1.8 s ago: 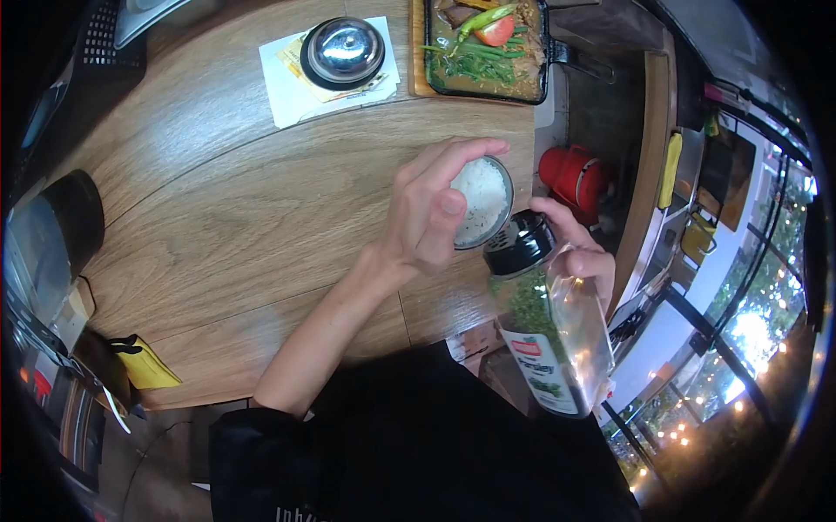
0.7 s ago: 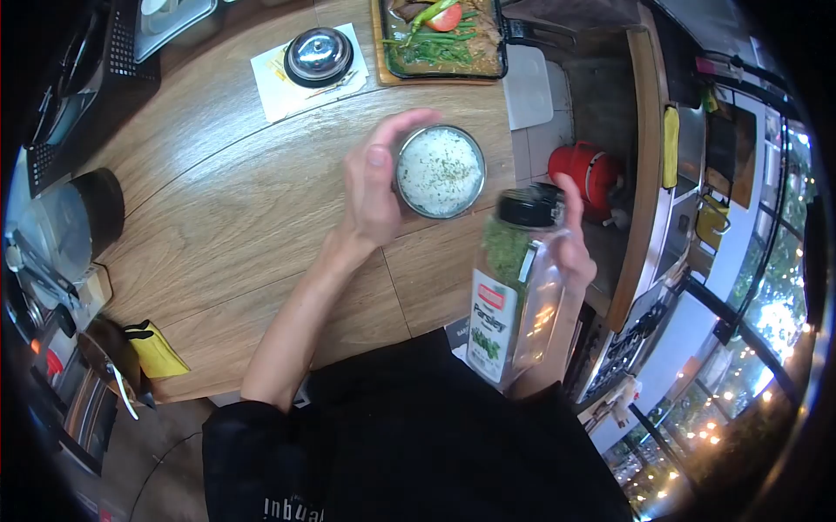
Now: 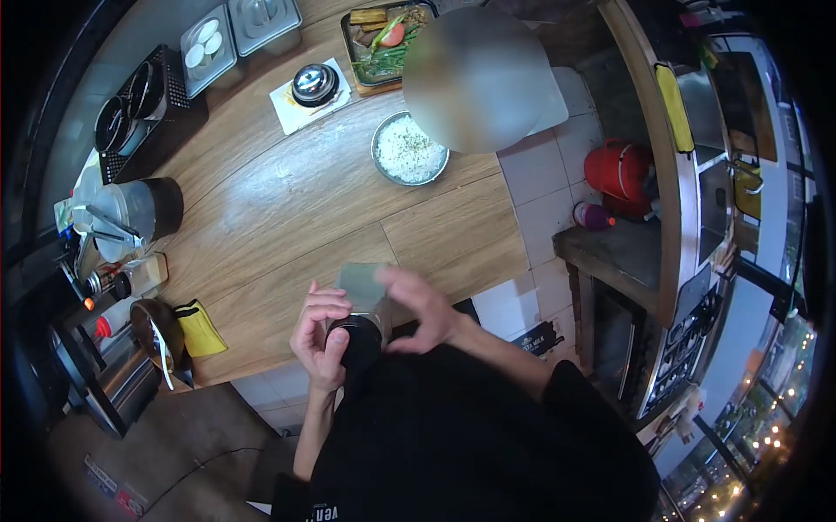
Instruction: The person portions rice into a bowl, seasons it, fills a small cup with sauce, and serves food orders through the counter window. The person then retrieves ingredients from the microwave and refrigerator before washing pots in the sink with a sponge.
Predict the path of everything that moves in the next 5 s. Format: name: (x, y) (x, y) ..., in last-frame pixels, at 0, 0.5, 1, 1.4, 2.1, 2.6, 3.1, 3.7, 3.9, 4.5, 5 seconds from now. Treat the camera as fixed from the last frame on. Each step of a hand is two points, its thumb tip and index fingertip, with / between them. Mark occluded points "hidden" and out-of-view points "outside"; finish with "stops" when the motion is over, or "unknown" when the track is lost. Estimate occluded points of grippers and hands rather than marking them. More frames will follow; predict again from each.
large parsley jar with black cap: (359, 311) (355, 305) (59, 376) (70, 245) hidden hidden (101, 233) (101, 233) (101, 233) (101, 233) hidden
wooden bowl with white rice paddle: (157, 334) (157, 334) (157, 334) (157, 334) (157, 334) (168, 343) (188, 355) (178, 344) (149, 332) (145, 316) (145, 316)
yellow cloth with black trim: (197, 329) (197, 329) (197, 329) (197, 329) (197, 329) (200, 317) (220, 285) stops
squeeze bottle with red cap: (114, 318) (114, 318) (114, 318) (114, 318) (114, 318) (114, 318) (117, 316) (144, 381) (181, 471) (286, 517) (224, 487)
left hand: (345, 331)/(344, 318) (400, 330)/(341, 303) unknown
right hand: (385, 339)/(383, 292) (558, 127)/(567, 115) (281, 377)/(255, 358) (189, 331)/(175, 319) (166, 356)/(177, 320) (190, 349)/(193, 341) (209, 357)/(212, 350) (191, 349)/(194, 331) (154, 331)/(162, 320) (143, 274)/(141, 249) (214, 474)/(193, 464)

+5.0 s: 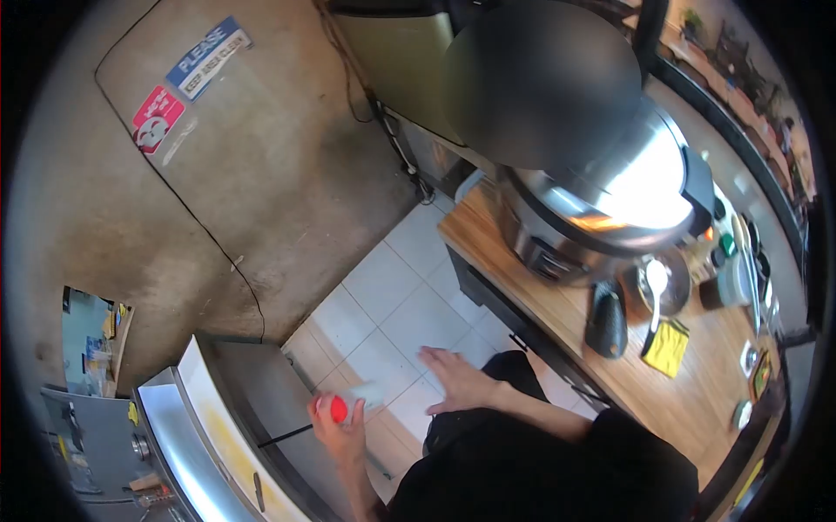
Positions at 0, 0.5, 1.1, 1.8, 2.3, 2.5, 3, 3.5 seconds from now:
squeeze bottle with red cap: (351, 403) (282, 234) (280, 170) (345, 119) (413, 177) (415, 168) stops
mini refrigerator door: (398, 65) (398, 65) (405, 73) (387, 151) (382, 157) (386, 154) (390, 171) (343, 116)
squeeze bottle with white cap: hidden hidden hidden (389, 111) (389, 111) (389, 111) (423, 128) (399, 109)
left hand: (361, 401)/(331, 393) (276, 221)/(235, 206) (254, 163)/(249, 150) (316, 103)/(310, 80) (372, 147)/(384, 123) (356, 135)/(354, 110) (400, 138)/(415, 128) (337, 149)/(365, 135)
right hand: (429, 405)/(424, 356) (315, 85)/(314, 70) (340, 3)/outside (230, 168)/(266, 135) (228, 172)/(256, 141) (222, 174)/(250, 142) (209, 203)/(235, 163) (213, 127)/(236, 104)

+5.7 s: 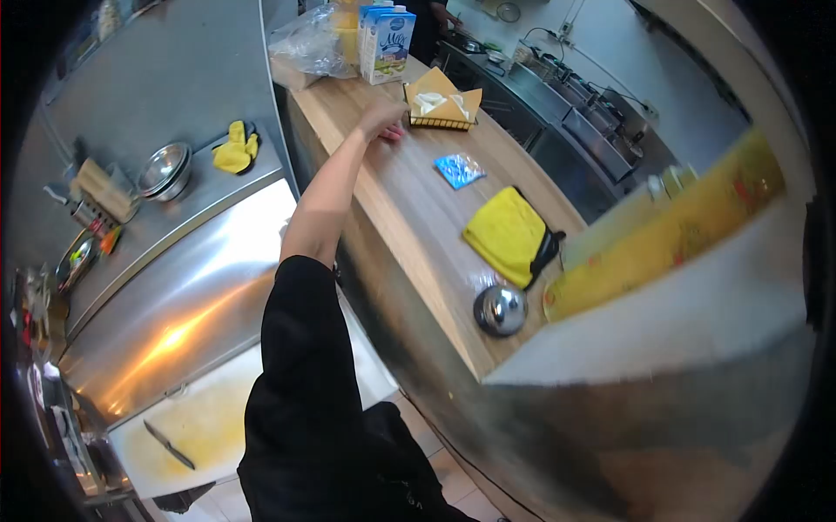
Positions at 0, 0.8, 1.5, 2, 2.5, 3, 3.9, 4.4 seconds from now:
paper-lined wire basket of crackers: (440, 103) (329, 193) outside hidden hidden hidden hidden hidden
left hand: (407, 108)/(402, 117) (299, 223)/(296, 226) outside unknown
right hand: (588, 520)/outside (560, 477)/(578, 471) outside unknown

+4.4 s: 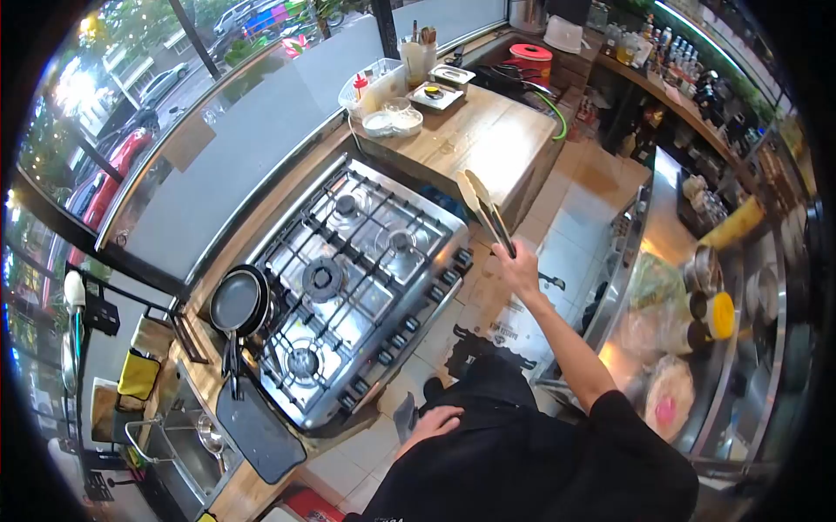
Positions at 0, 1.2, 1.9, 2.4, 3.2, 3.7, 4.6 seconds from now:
left hand: (455, 418)/(457, 409) (556, 468)/(540, 477) outside outside outside outside outside
right hand: (497, 246)/(506, 250) (536, 432)/(535, 438) outside outside outside outside outside

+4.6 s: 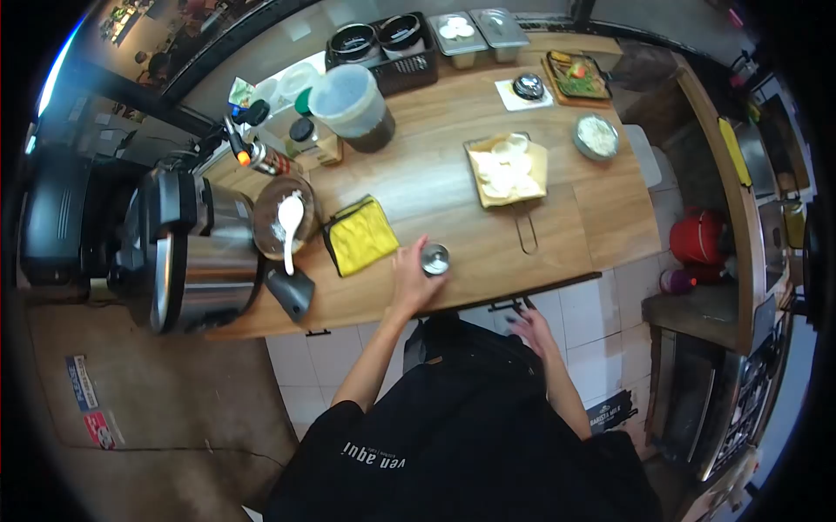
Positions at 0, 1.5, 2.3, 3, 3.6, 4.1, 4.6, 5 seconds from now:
round clear plastic lid: (344, 94) (344, 94) (347, 84) (343, 75) (342, 84) (337, 60) (345, 238) (326, 247)
black spoon: hidden hidden hidden hidden hidden hidden (331, 91) (334, 114)
left hand: (444, 277)/(426, 237) (326, 126)/(387, 101) (369, 93)/(323, 66) (369, 86)/(314, 81) (323, 134)/(362, 64) (354, 85)/(317, 43) (319, 260)/(316, 249) (415, 283)/(385, 243)
right hand: (522, 316)/(516, 305) (364, 137)/(394, 75) (330, 119)/(376, 79) (329, 119)/(378, 84) (334, 130)/(377, 88) (334, 130)/(375, 92) (338, 71)/(333, 70) (341, 106)/(347, 103)

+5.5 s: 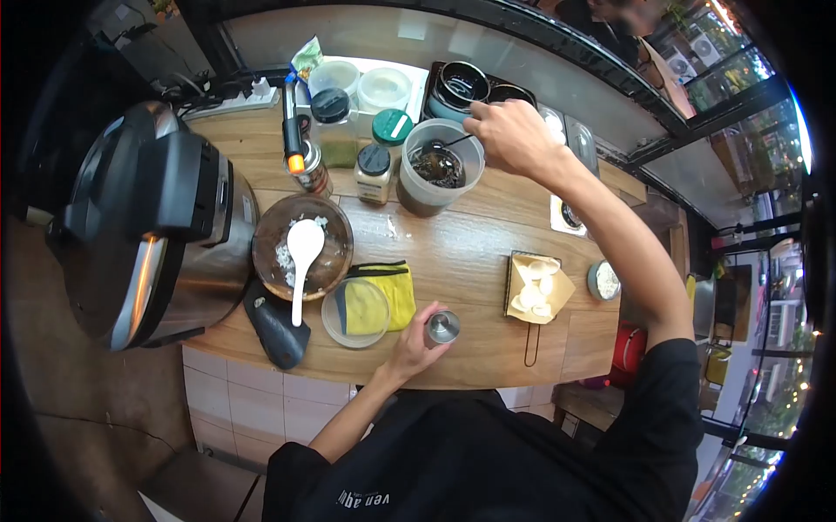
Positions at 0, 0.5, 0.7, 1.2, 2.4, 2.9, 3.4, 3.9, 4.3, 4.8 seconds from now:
small metal sauce cup: (441, 328) (411, 260) (416, 246) (422, 194) (411, 230) (427, 186) (447, 166) (426, 247) (429, 217) (444, 176)
black spoon: (455, 142) (437, 163) (438, 163) (460, 140) (433, 156) (468, 142) (484, 150) (434, 162) (466, 152) (475, 171)
left hand: (452, 343)/(439, 305) (425, 274)/(393, 234) (429, 260)/(397, 218) (438, 208)/(397, 162) (427, 245)/(387, 200) (444, 200)/(404, 152) (465, 180)/(424, 124) (435, 262)/(405, 213) (442, 233)/(409, 182) (460, 192)/(419, 134)
right hand: (483, 141)/(478, 132) (449, 169)/(446, 166) (455, 168)/(452, 166) (487, 154)/(484, 148) (449, 165)/(449, 167) (497, 152)/(493, 144) (518, 169)/(519, 161) (445, 165)/(447, 166) (480, 157)/(476, 149) (508, 181)/(509, 176)

